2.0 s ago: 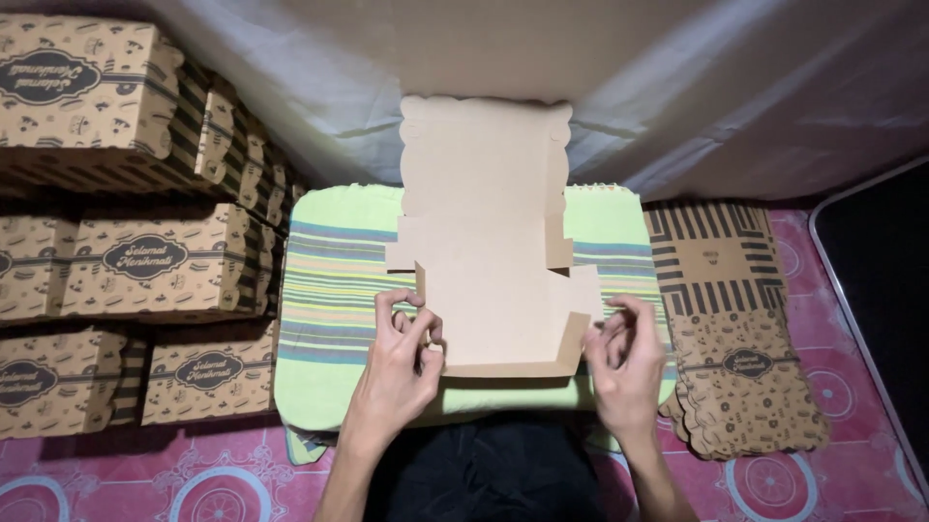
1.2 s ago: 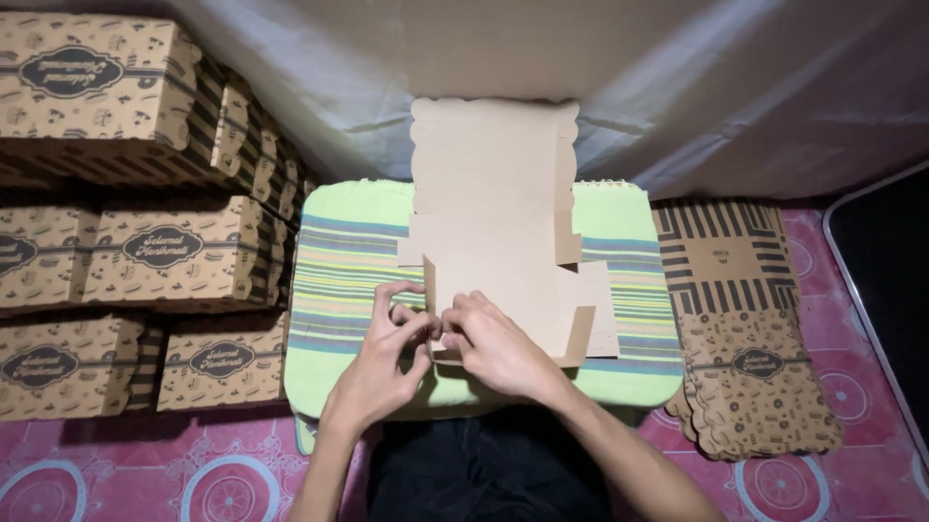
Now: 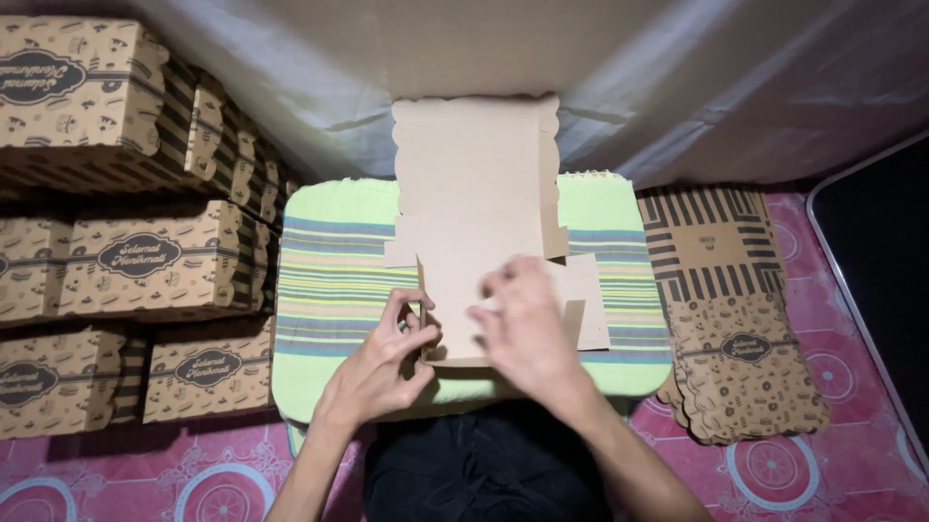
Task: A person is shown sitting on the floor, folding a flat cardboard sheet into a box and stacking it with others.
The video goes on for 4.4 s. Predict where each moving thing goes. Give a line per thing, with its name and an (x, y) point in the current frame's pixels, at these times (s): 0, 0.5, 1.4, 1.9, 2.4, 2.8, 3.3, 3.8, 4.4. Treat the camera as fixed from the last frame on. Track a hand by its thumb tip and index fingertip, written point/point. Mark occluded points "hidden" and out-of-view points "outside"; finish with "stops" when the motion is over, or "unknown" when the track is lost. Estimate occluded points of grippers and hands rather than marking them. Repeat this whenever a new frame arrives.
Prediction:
brown cardboard box blank with scalloped lid: (480, 241) (482, 252) (483, 257) stops
left hand: (425, 367)/(427, 354) (477, 387)/(480, 359) (538, 378)/(546, 359) (540, 378)/(547, 360) (544, 357)/(566, 335) (538, 357)/(548, 300) (549, 356)/(549, 307) (541, 367)/(553, 307) (544, 359)/(556, 294)
right hand: (472, 313)/(486, 300) (600, 330)/(624, 293) (577, 361)/(596, 298) (569, 363)/(586, 300) (568, 358)/(586, 305) (568, 356)/(588, 306) (563, 352)/(585, 304) (559, 352)/(579, 305) (567, 346)/(589, 296)

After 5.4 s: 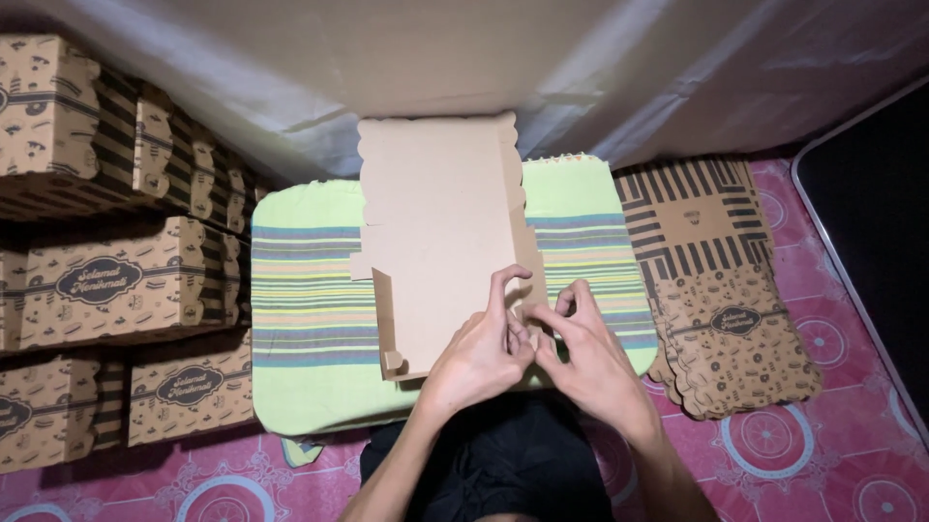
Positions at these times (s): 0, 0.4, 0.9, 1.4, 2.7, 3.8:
left hand: (520, 349)/(522, 269) (526, 350)/(531, 279) (520, 342)/(531, 283) (511, 337)/(525, 286) (509, 346)/(533, 283) (362, 267)/(336, 246)
right hand: (538, 340)/(523, 315) (536, 337)/(523, 333) (536, 340)/(524, 312) (543, 348)/(531, 337) (540, 339)/(534, 336) (537, 339)/(555, 263)

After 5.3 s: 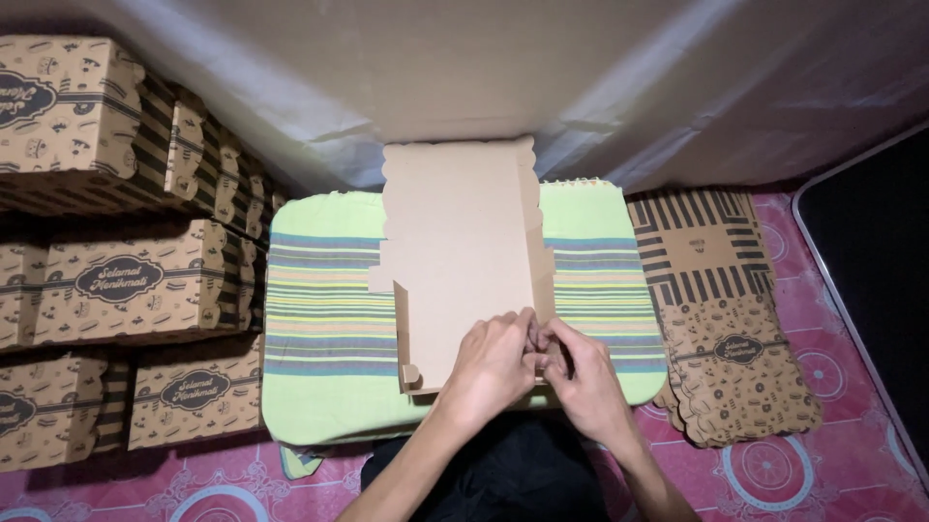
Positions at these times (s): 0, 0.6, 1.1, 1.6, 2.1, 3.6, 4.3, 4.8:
brown cardboard box blank with scalloped lid: (464, 270) (468, 268) (482, 266) (485, 241) (474, 246) (487, 239) (493, 211) (487, 241)
left hand: (528, 358)/(529, 338) (397, 292)/(372, 255) (401, 315)/(400, 259) (410, 234)/(403, 231) (433, 247)/(399, 251) (410, 246)/(416, 210) (407, 205)/(419, 180) (410, 231)/(435, 243)
right hand: (548, 365)/(538, 354) (530, 285)/(554, 252) (557, 319)/(540, 252) (563, 294)/(537, 233) (556, 307)/(530, 249) (571, 276)/(558, 245) (564, 219)/(561, 182) (560, 236)/(545, 212)

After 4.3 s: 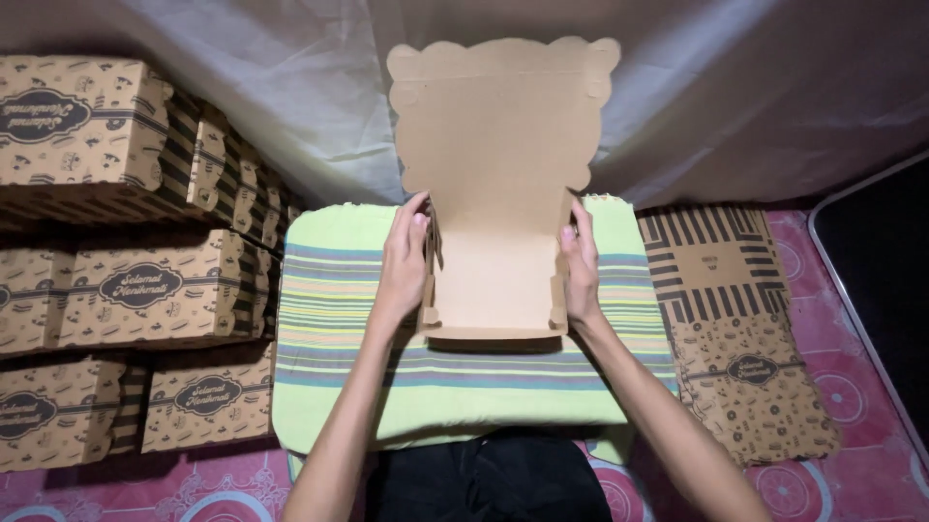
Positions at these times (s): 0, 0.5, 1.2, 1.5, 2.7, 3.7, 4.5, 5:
brown cardboard box blank with scalloped lid: (498, 220) (494, 251) (496, 262) (496, 258) (496, 254) stops
left hand: (416, 214)/(429, 192) (419, 240)/(444, 253) (446, 233)/(456, 234) (444, 229)/(448, 239) (450, 238)/(449, 245) (457, 236)/(442, 253) (451, 236)/(444, 249) (448, 244)/(440, 235)
right hand: (565, 227)/(563, 193) (565, 246)/(550, 224) (566, 254)/(549, 241) (557, 257)/(546, 241) (566, 248)/(570, 216) (563, 251)/(568, 232) (570, 247)/(569, 230) (550, 239)/(561, 230)

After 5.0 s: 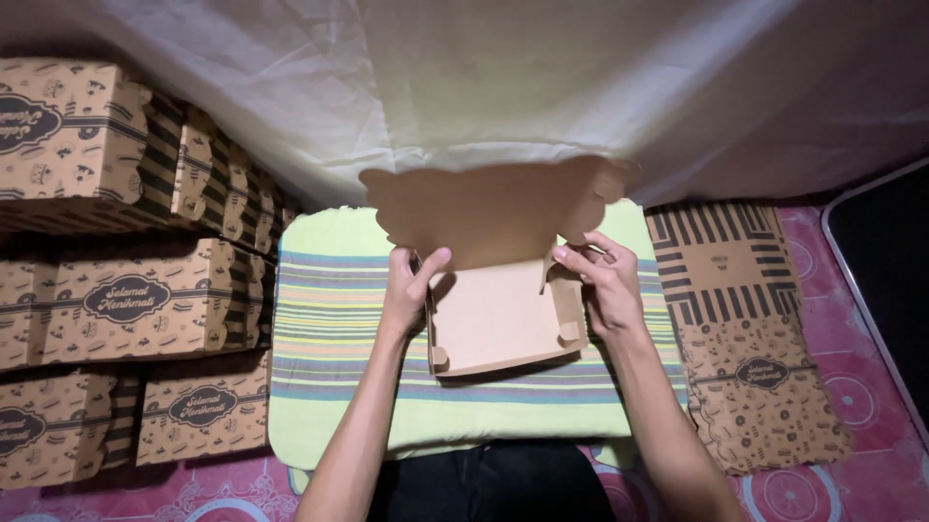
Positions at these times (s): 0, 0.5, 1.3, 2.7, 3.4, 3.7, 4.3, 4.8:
brown cardboard box blank with scalloped lid: (496, 260) (478, 246) (475, 250) stops
left hand: (445, 255)/(437, 243) (516, 276)/(523, 249) (538, 252)/(552, 249) (531, 252)/(521, 225) (535, 260)/(526, 233) (536, 255)/(527, 232) (534, 260)/(545, 267) (534, 264)/(544, 273)
right hand: (552, 251)/(563, 241) (554, 252)/(560, 248) (550, 262)/(556, 247) (544, 268)/(548, 253) (550, 263)/(558, 245) (550, 260)/(561, 249) (557, 263)/(559, 254) (562, 256)/(571, 258)

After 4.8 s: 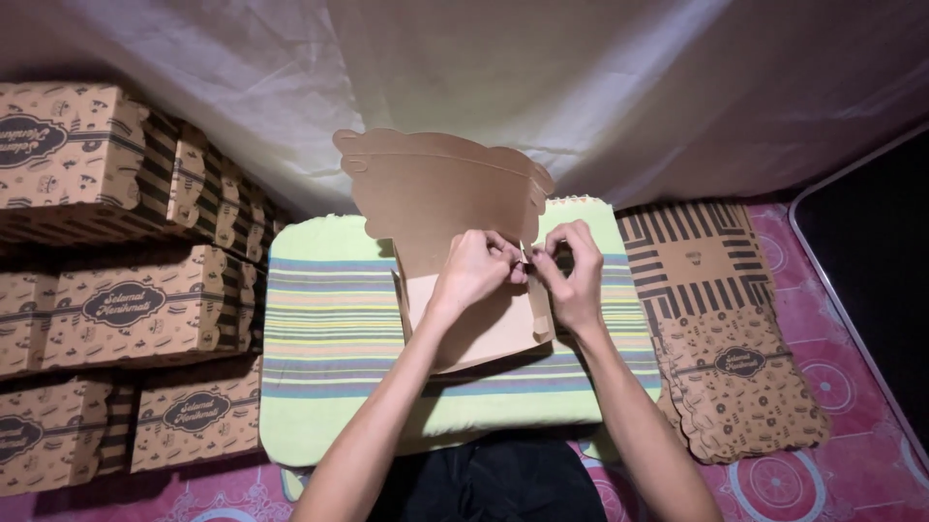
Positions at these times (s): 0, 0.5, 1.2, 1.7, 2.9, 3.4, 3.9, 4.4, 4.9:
brown cardboard box blank with scalloped lid: (454, 254) (458, 256) (461, 258) (459, 252) (462, 258) (466, 254) (462, 258) (463, 255) (481, 250)
left hand: (512, 259)/(521, 268) (513, 262)/(520, 271) (513, 269)/(516, 280) (503, 256)/(505, 270) (509, 262)/(511, 276) (520, 264)/(517, 273) (512, 261)/(514, 271) (514, 262)/(511, 277) (480, 262)/(487, 264)
right hand: (537, 250)/(546, 252) (520, 260)/(542, 270) (530, 255)/(530, 243) (532, 259)/(554, 216) (526, 261)/(543, 219) (528, 256)/(525, 232) (527, 258)/(523, 234) (528, 258)/(528, 232) (531, 266)/(534, 263)

